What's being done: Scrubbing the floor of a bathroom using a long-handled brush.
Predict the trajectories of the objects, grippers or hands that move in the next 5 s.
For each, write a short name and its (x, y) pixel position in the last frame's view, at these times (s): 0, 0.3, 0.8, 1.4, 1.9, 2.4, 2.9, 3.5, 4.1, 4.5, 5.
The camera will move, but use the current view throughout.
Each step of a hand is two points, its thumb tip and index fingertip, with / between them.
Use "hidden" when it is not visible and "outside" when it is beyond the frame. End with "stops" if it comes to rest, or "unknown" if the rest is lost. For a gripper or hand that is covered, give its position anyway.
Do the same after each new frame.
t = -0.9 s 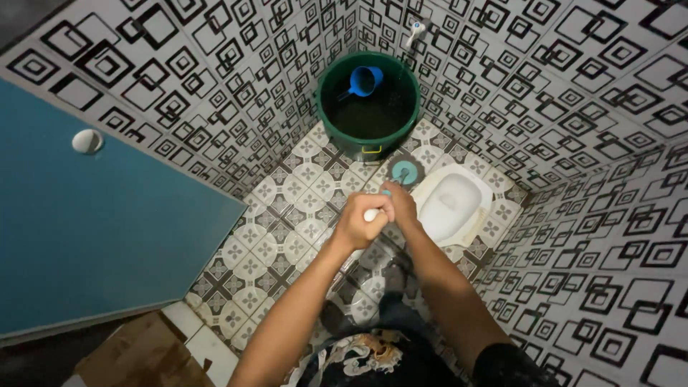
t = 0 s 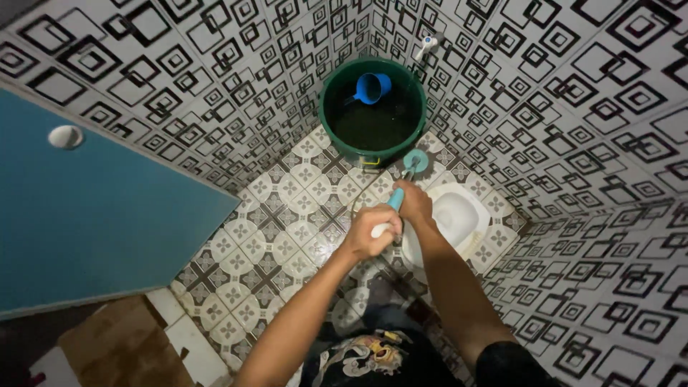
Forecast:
teal long-handled scrub brush: (409, 175) (410, 169) (403, 175) (392, 189) (409, 191) (434, 187) (426, 183) (403, 205) (397, 208) (408, 201) (409, 188)
left hand: (392, 231)/(394, 231) (394, 228)/(396, 227) (379, 222)/(380, 223) (387, 228)/(387, 229) (396, 251)/(397, 251) (411, 245)/(413, 243) (405, 237)/(405, 238) (367, 224)/(369, 228) (375, 255)/(375, 257) (384, 259)/(385, 259) (390, 232)/(392, 232)
right hand: (390, 197)/(395, 189) (397, 191)/(398, 182) (381, 197)/(383, 184) (377, 205)/(379, 190) (396, 210)/(394, 203) (413, 209)/(418, 197) (406, 198)/(405, 194) (367, 209)/(376, 200) (376, 218)/(380, 210) (385, 215)/(389, 212) (385, 205)/(393, 189)

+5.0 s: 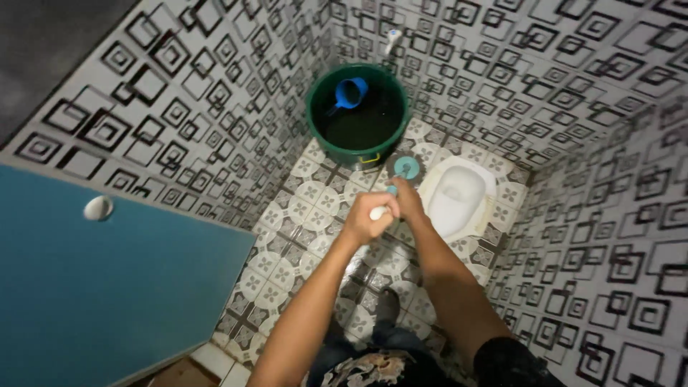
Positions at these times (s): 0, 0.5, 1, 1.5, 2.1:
teal long-handled scrub brush: (403, 174) (394, 178) (383, 182) (387, 185) (401, 194)
left hand: (391, 215)/(393, 214) (392, 200)/(392, 199) (389, 202)/(388, 201) (404, 214)/(402, 212) (410, 245)/(409, 243)
right hand: (386, 198)/(390, 181) (380, 197)/(378, 193) (385, 199)/(389, 199) (391, 198)/(390, 194) (395, 215)/(396, 204)

